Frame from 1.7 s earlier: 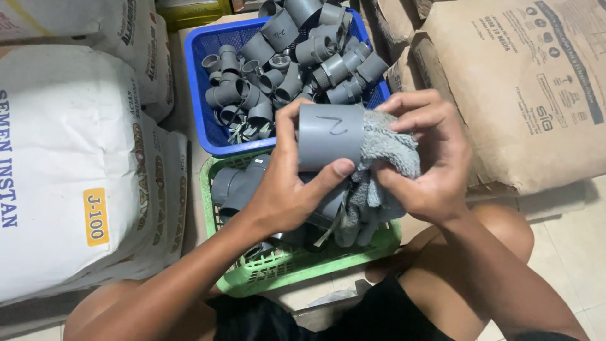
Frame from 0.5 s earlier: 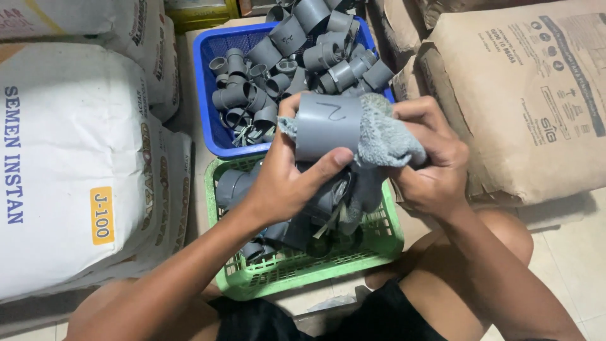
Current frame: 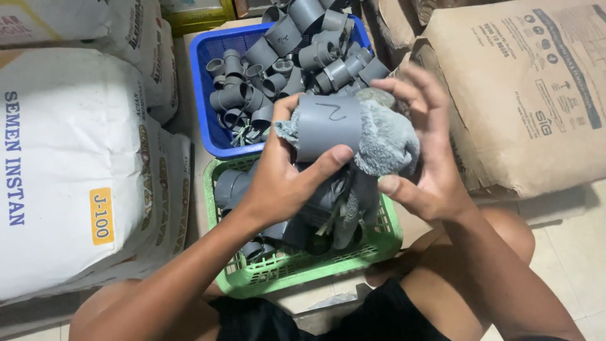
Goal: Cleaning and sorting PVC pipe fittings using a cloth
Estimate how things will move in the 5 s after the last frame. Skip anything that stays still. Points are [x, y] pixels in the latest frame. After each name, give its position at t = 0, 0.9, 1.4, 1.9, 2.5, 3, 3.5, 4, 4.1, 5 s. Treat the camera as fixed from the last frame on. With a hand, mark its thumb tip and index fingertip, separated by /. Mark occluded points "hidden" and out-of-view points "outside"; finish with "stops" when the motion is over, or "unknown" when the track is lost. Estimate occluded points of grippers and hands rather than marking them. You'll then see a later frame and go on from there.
tied bunch of grey PVC couplings: [328, 156] [303, 138] [331, 144] [317, 141] [259, 124] [268, 133] [282, 137] [240, 123] [242, 111] [227, 94]
grey-blue cleaning cloth: [381, 152] [379, 137] [385, 160] [384, 151] [349, 167] [349, 144] [360, 146] [362, 138] [390, 110] [370, 128]
left hand: [345, 159]/[314, 99] [309, 118]/[291, 78] [345, 148]/[315, 91] [324, 130]/[331, 116] [242, 71]/[247, 67] [232, 70]/[276, 71] [233, 73]/[290, 63] [141, 41]/[222, 38] [158, 44]/[223, 41] [141, 24]/[213, 26]
right hand: [377, 179]/[389, 88] [415, 151]/[408, 91] [340, 203]/[367, 86] [342, 181]/[361, 116] [344, 180]/[345, 146] [342, 155]/[334, 153] [379, 153]/[343, 117] [373, 135]/[350, 123] [400, 108]/[382, 93] [389, 139]/[374, 108]

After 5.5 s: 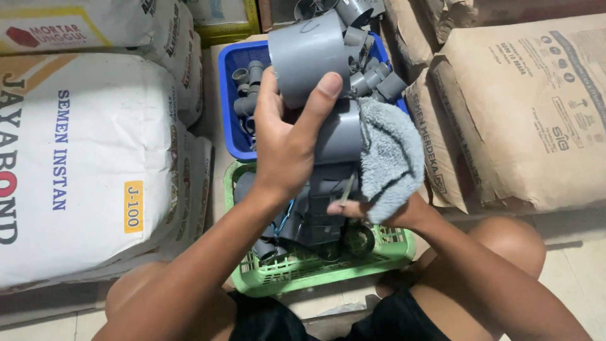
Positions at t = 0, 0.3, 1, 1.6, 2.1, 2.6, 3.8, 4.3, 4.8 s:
tied bunch of grey PVC couplings: [327, 123] [365, 118] [345, 186] [325, 178] [263, 138] [304, 129] [251, 135] [249, 140] [255, 163]
grey-blue cleaning cloth: [390, 159] [437, 138] [379, 141] [295, 135] [338, 161] [355, 140] [315, 162] [325, 204] [349, 200]
left hand: [328, 87]/[320, 66] [332, 99]/[343, 57] [317, 155]/[346, 149] [282, 131]/[302, 116] [246, 128]/[270, 116] [290, 138]/[310, 125] [216, 122]/[250, 96] [201, 123]/[222, 104] [196, 127]/[232, 88]
right hand: [339, 216]/[346, 148] [381, 161]/[390, 112] [367, 163]/[361, 140] [323, 197]/[327, 125] [403, 176]/[381, 154] [364, 201]/[354, 157] [374, 229]/[327, 192] [345, 237]/[334, 234] [365, 163]/[335, 163]

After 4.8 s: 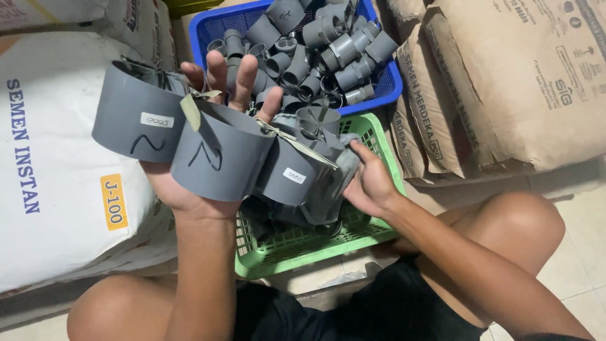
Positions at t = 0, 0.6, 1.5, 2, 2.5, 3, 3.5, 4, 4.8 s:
tied bunch of grey PVC couplings: [223, 152] [281, 120] [357, 147] [315, 125] [353, 139] [294, 111] [316, 126] [262, 92] [320, 129]
grey-blue cleaning cloth: [336, 180] [438, 86] [407, 113] [407, 105] [410, 89] [348, 131] [361, 121] [314, 156] [367, 122]
left hand: [149, 115]/[185, 66] [267, 145]/[290, 127] [338, 195]/[345, 125] [334, 141]/[303, 112] [363, 173]/[342, 87] [272, 117]/[286, 68] [311, 129]/[335, 102] [241, 131]/[248, 98] [300, 130]/[308, 87]
right hand: [351, 140]/[320, 142] [480, 148]/[468, 82] [362, 150]/[367, 117] [441, 106]/[411, 90] [416, 140]/[395, 141] [332, 186]/[329, 152] [325, 212]/[309, 160] [369, 199]/[336, 159] [348, 182]/[368, 101]

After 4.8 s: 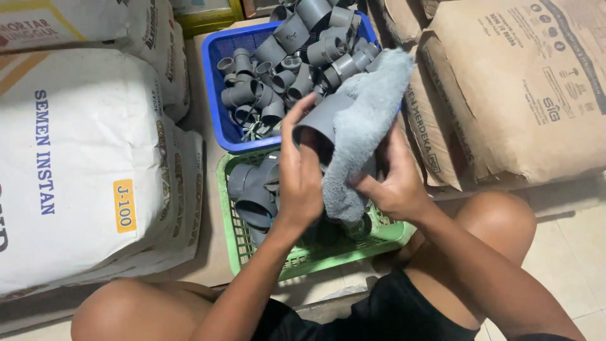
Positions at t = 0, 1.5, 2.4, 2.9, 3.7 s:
tied bunch of grey PVC couplings: [322, 133] [371, 124] [321, 152] [283, 141] [304, 146]
grey-blue cleaning cloth: [365, 128] [401, 128] [400, 122] [329, 165] [347, 162]
left hand: [303, 132]/[311, 96] [335, 152]/[327, 130] [271, 132]/[320, 118] [232, 132]/[274, 99] [261, 125]/[296, 109]
right hand: [348, 183]/[366, 109] [392, 147]/[408, 102] [460, 116]/[417, 110] [353, 178]/[322, 145] [335, 186]/[335, 118]

